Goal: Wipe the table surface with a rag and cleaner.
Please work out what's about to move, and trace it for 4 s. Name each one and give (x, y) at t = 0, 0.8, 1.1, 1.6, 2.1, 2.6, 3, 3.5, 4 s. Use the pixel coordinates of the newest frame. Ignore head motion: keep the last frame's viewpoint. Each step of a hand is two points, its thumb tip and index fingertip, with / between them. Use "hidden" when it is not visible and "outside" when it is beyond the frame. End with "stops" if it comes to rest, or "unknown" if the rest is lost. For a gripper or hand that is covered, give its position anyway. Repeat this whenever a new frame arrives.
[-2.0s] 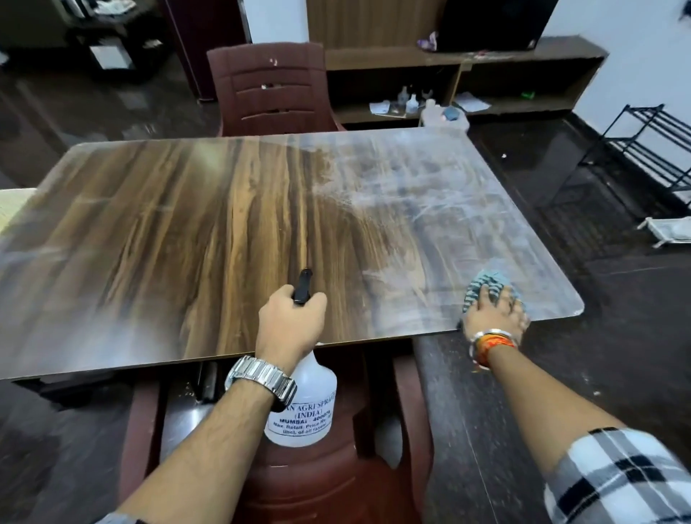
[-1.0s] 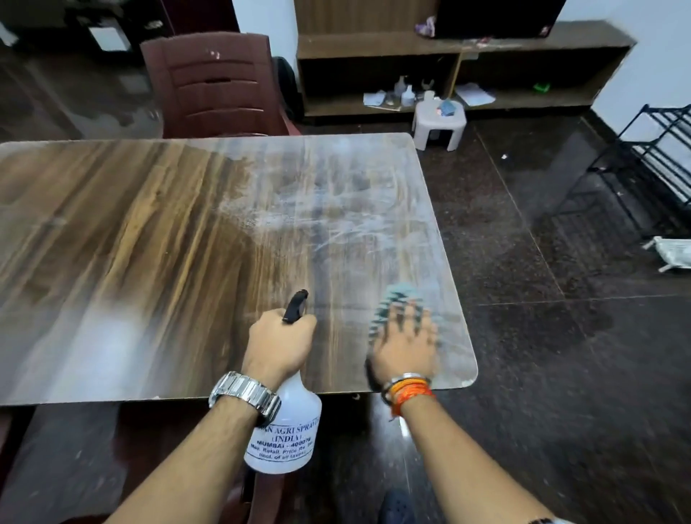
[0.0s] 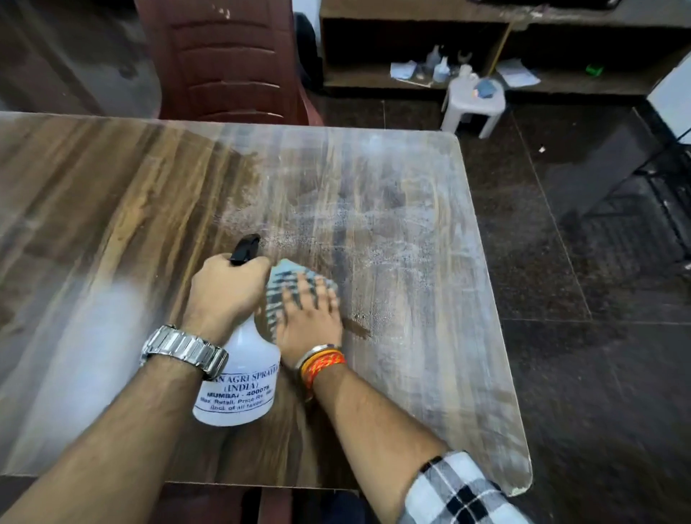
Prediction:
white spray bottle with black nozzle: (242, 362) (295, 476) (305, 500) (308, 451) (231, 344) (185, 292) (257, 283) (288, 277) (232, 281)
blue striped rag: (297, 290) (390, 390) (501, 407) (371, 386) (345, 273) (263, 213) (454, 234) (469, 273) (360, 178)
left hand: (263, 260)/(261, 280) (309, 359)/(309, 371) (319, 380)/(314, 389) (302, 339)/(306, 360) (224, 254)/(229, 270) (184, 221)/(185, 226) (262, 206)/(261, 220) (293, 202)/(290, 215) (230, 213)/(231, 223)
right hand: (282, 315)/(287, 284) (377, 427)/(379, 385) (480, 433)/(492, 402) (351, 423)/(356, 381) (315, 288)/(339, 261) (251, 233)/(258, 209) (436, 243)/(453, 230) (452, 290)/(468, 272) (340, 195)/(350, 180)

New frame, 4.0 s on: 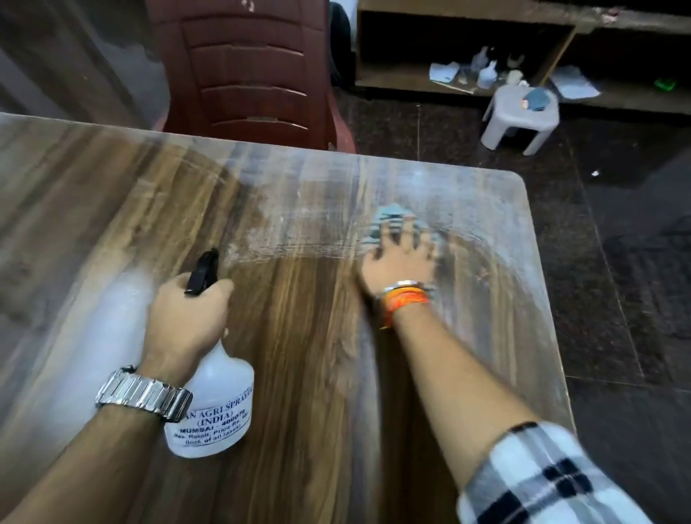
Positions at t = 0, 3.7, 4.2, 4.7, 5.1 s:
white spray bottle with black nozzle: (216, 391) (186, 325) (137, 257) (109, 292) (126, 307)
blue striped rag: (397, 230) (407, 172) (233, 155) (274, 147) (340, 170)
left hand: (224, 288)/(224, 302) (195, 236)/(193, 237) (137, 164)/(146, 182) (120, 200)/(115, 205) (140, 212)/(137, 215)
right hand: (371, 252)/(385, 228) (381, 175)/(398, 159) (205, 168)/(217, 148) (247, 154)/(266, 137) (314, 179)/(331, 163)

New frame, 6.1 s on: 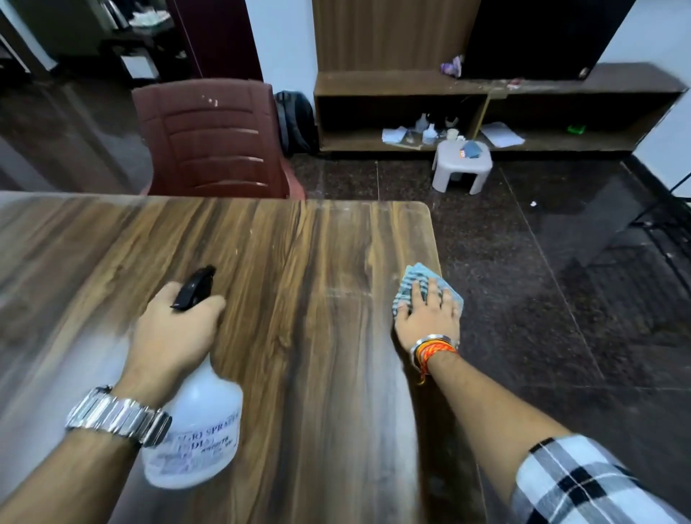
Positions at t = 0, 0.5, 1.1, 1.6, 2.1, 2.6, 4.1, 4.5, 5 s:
white spray bottle with black nozzle: (199, 413) outside outside outside outside outside outside outside outside
blue striped rag: (426, 294) (444, 476) (268, 520) (438, 489) (172, 508) outside outside outside outside
left hand: (220, 303)/(212, 307) (287, 484)/(279, 492) outside outside outside outside outside outside outside
right hand: (407, 302)/(420, 282) outside/(431, 473) outside outside/(424, 483) outside/(142, 514) outside outside outside outside

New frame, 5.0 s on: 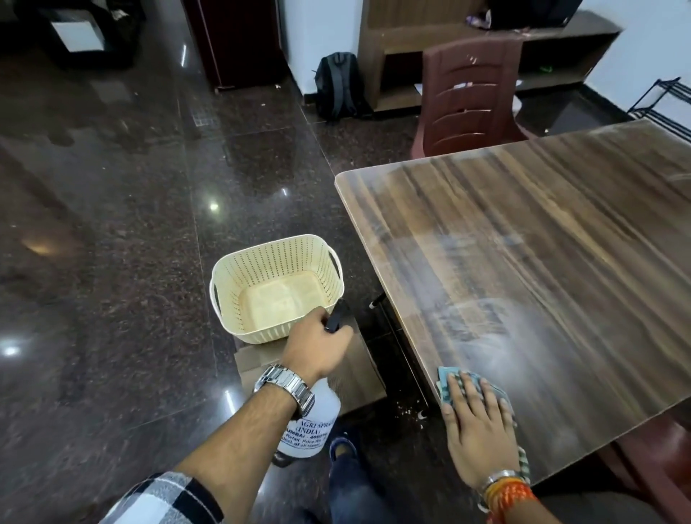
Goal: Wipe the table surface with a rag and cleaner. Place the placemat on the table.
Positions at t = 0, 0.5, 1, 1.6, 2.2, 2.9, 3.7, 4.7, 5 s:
white spray bottle with black nozzle: (314, 412) (329, 313) (319, 272) (235, 290) (251, 295) (258, 306) stops
blue striped rag: (476, 402) (430, 369) (423, 252) (348, 219) (296, 291) stops
brown woven placemat: (329, 378) (329, 378) (329, 378) (329, 378) (329, 378) (329, 378) (303, 377) (588, 400) (593, 360)
left hand: (343, 325)/(331, 333) (356, 249)/(347, 251) (338, 212)/(330, 212) (253, 226)/(240, 229) (262, 276)/(241, 257) (248, 319)/(228, 292) (263, 424)/(270, 414) (591, 341)/(506, 255) (612, 309)/(583, 260)
right hand: (448, 404)/(455, 377) (439, 332)/(421, 317) (400, 234)/(412, 227) (329, 212)/(322, 199) (302, 272)/(287, 264) (297, 276)/(297, 273) (357, 379)/(361, 373) (660, 428)/outside (675, 383)/outside

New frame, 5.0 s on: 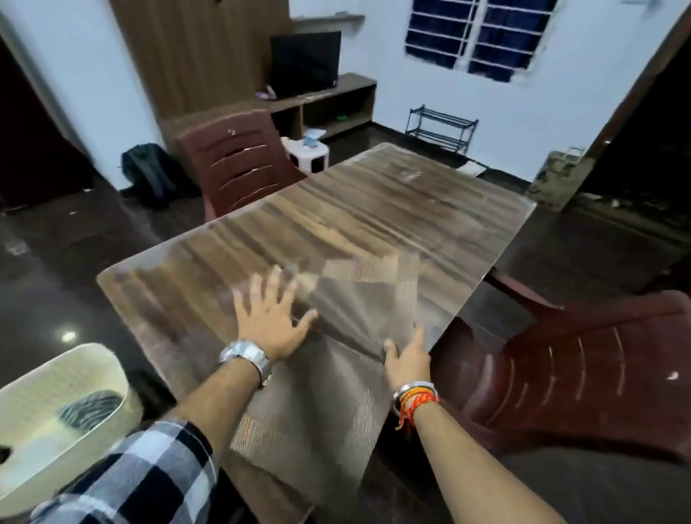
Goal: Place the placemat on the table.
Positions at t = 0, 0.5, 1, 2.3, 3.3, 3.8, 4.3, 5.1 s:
brown woven placemat: (335, 351) (347, 325) (402, 295) (405, 287) (407, 285) (402, 279) stops
left hand: (317, 307)/(296, 275) (372, 306)/(368, 288) (424, 269)/(418, 254) (426, 266)/(419, 251) (427, 266)/(420, 250) (387, 269)/(380, 249) (223, 319)/(201, 296) outside
right hand: (390, 342)/(417, 322) (377, 324)/(384, 311) (430, 274)/(440, 262) (432, 272)/(442, 259) (432, 271)/(443, 259) (414, 267)/(423, 252) (239, 317)/(239, 289) (154, 497)/(159, 459)

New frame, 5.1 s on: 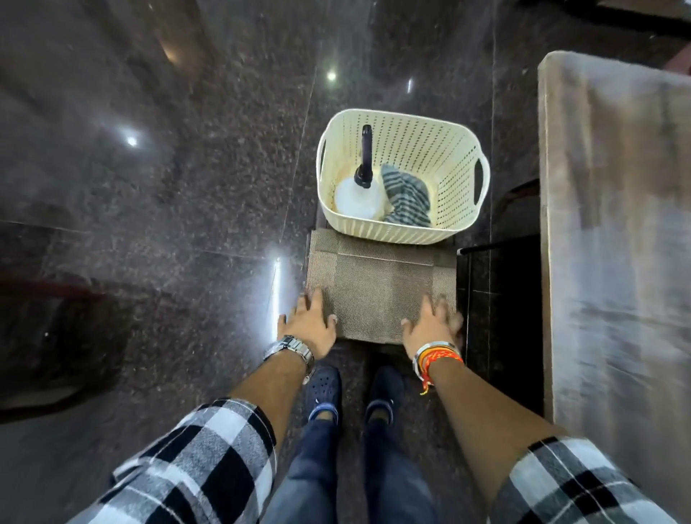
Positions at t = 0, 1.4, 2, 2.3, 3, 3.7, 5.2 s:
brown woven placemat: (380, 286) (606, 249) (568, 110) outside outside outside outside
left hand: (333, 313)/(316, 284) (567, 216)/(535, 174) outside outside outside outside outside
right hand: (407, 322)/(426, 295) outside outside outside outside outside outside

